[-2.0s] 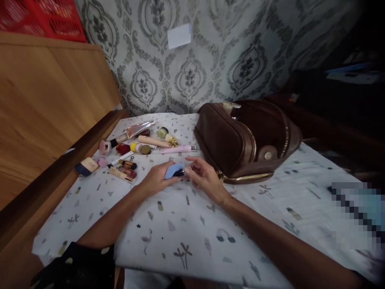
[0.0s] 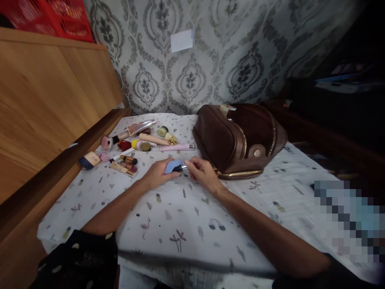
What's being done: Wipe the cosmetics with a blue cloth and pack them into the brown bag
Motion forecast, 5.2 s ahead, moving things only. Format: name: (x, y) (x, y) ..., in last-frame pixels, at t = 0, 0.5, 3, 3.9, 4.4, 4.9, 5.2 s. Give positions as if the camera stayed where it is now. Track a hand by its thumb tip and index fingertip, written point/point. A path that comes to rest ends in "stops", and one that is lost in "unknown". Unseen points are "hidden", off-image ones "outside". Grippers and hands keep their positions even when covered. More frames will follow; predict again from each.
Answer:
blue cloth: (173, 166) (176, 167) (156, 153) (174, 165) (173, 166) (166, 155) (152, 130)
black tube with silver cap: (178, 169) (182, 168) (171, 162) (179, 168) (178, 168) (170, 168) (165, 167)
left hand: (181, 174)/(177, 169) (180, 173)/(179, 164) (165, 154)/(162, 147) (178, 170)/(174, 163) (178, 171)/(172, 165) (164, 158)/(168, 153) (147, 135)/(152, 129)
right hand: (184, 161)/(190, 170) (185, 161)/(188, 167) (186, 165)/(187, 167) (184, 166)/(181, 167) stops

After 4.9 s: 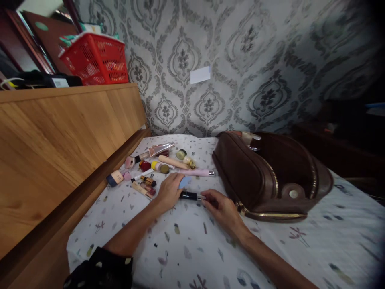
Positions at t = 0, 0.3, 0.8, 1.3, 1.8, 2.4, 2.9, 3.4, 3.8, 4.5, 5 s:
blue cloth: (184, 181) (172, 154) (164, 150) (152, 146) (152, 145) (149, 150) (156, 157) (190, 198) (189, 198) (196, 184) (178, 202)
black tube with silver cap: (189, 196) (183, 194) (183, 195) (183, 195) (183, 195) (184, 196) (188, 194) (191, 184) (194, 177) stops
square glittery gold compact: hidden hidden hidden (159, 147) (157, 147) (156, 148) (169, 153) (205, 195) (210, 198) (199, 203) (198, 210)
rose-gold tube with silver cap: (161, 149) (161, 149) (169, 150) (164, 158) stops
left hand: (182, 184)/(186, 179) (167, 159)/(171, 153) (161, 154)/(165, 148) (153, 148)/(152, 146) (160, 145)/(149, 144) (158, 149)/(148, 148) (165, 156)/(159, 153) (200, 208)/(193, 190) (196, 196)/(192, 196) (192, 191)/(197, 182) (173, 217)/(182, 214)
right hand: (203, 200)/(201, 197) (204, 200)/(201, 198) (205, 201)/(201, 199) (205, 200)/(201, 199) (206, 202)/(201, 199) (205, 204)/(203, 202) (207, 196)/(206, 194) (210, 187)/(206, 188) (215, 187)/(214, 193) (201, 199)/(197, 191) (196, 209)/(194, 192)

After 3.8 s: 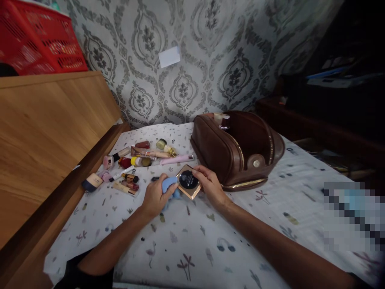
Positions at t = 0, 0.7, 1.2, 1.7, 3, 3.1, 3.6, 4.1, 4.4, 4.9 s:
blue cloth: (170, 185) (173, 172) (160, 192) (178, 182) (172, 185) (163, 186) (150, 187) (158, 184) (153, 186) (151, 205)
square glittery gold compact: (188, 181) (179, 189) (179, 195) (187, 197) (187, 193) (180, 193) (166, 191) (172, 194) (168, 194) (171, 194)
left hand: (176, 183)/(172, 184) (170, 179)/(175, 169) (157, 207)/(165, 202) (174, 194)/(183, 184) (169, 204)/(181, 192) (161, 202)/(174, 190) (143, 199)/(153, 188) (152, 199)/(165, 186) (148, 199)/(162, 184) (145, 203)/(156, 198)
right hand: (191, 170)/(192, 176) (180, 184)/(176, 177) (176, 195)/(174, 179) (174, 205)/(179, 168) (175, 196)/(181, 195) (176, 196)/(178, 194) (174, 199)/(177, 198) (174, 199)/(176, 198) (172, 200)/(173, 197) (176, 197)/(168, 180)

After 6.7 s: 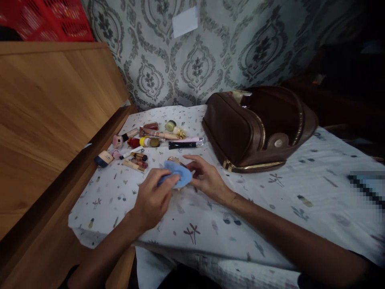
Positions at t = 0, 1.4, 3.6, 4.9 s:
blue cloth: (177, 174) (173, 148) (180, 171) (198, 161)
square glittery gold compact: (180, 170) (187, 160) (198, 152) (294, 86)
left hand: (170, 185)/(181, 178) (171, 151)/(173, 148) (173, 161)/(169, 158) (256, 106)/(256, 102)
right hand: (183, 178)/(182, 159) (191, 164)/(193, 158) (196, 168)/(193, 156) (301, 100)/(315, 69)

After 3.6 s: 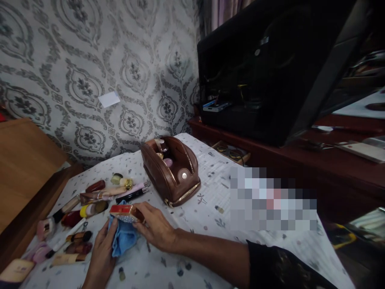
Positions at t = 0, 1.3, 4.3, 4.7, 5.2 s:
blue cloth: (123, 236) (127, 226) stops
square glittery gold compact: (126, 213) (163, 151) (169, 155) stops
left hand: (118, 224)/(115, 220) (149, 166)/(153, 159) unknown
right hand: (136, 226)/(130, 214) (168, 158)/(169, 139) (172, 159)/(170, 154) (170, 161)/(170, 158) (175, 179)/(181, 179)

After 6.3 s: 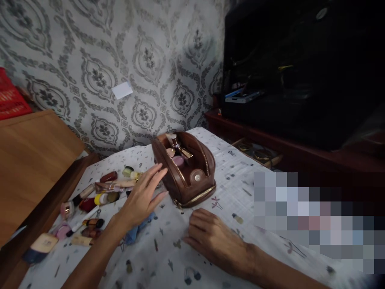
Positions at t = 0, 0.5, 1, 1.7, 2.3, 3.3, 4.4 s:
blue cloth: (137, 230) (133, 216) (132, 216) (124, 222) (127, 219) (126, 218) (115, 225)
small bottle with gold cap: (136, 175) (136, 175) (136, 175) (136, 175) (136, 181) (138, 210) (133, 215)
left hand: (164, 191)/(167, 169) (147, 219)/(148, 204) (143, 218)/(147, 209) (143, 216)/(142, 219) (136, 211)/(137, 216) (123, 210)/(127, 205) (119, 209)/(124, 205)
right hand: (184, 234)/(192, 239) (195, 187)/(191, 184) (195, 194)/(190, 191) (135, 190)/(136, 182) (135, 188)/(133, 182) (138, 218)/(134, 208) (134, 217)/(135, 220)

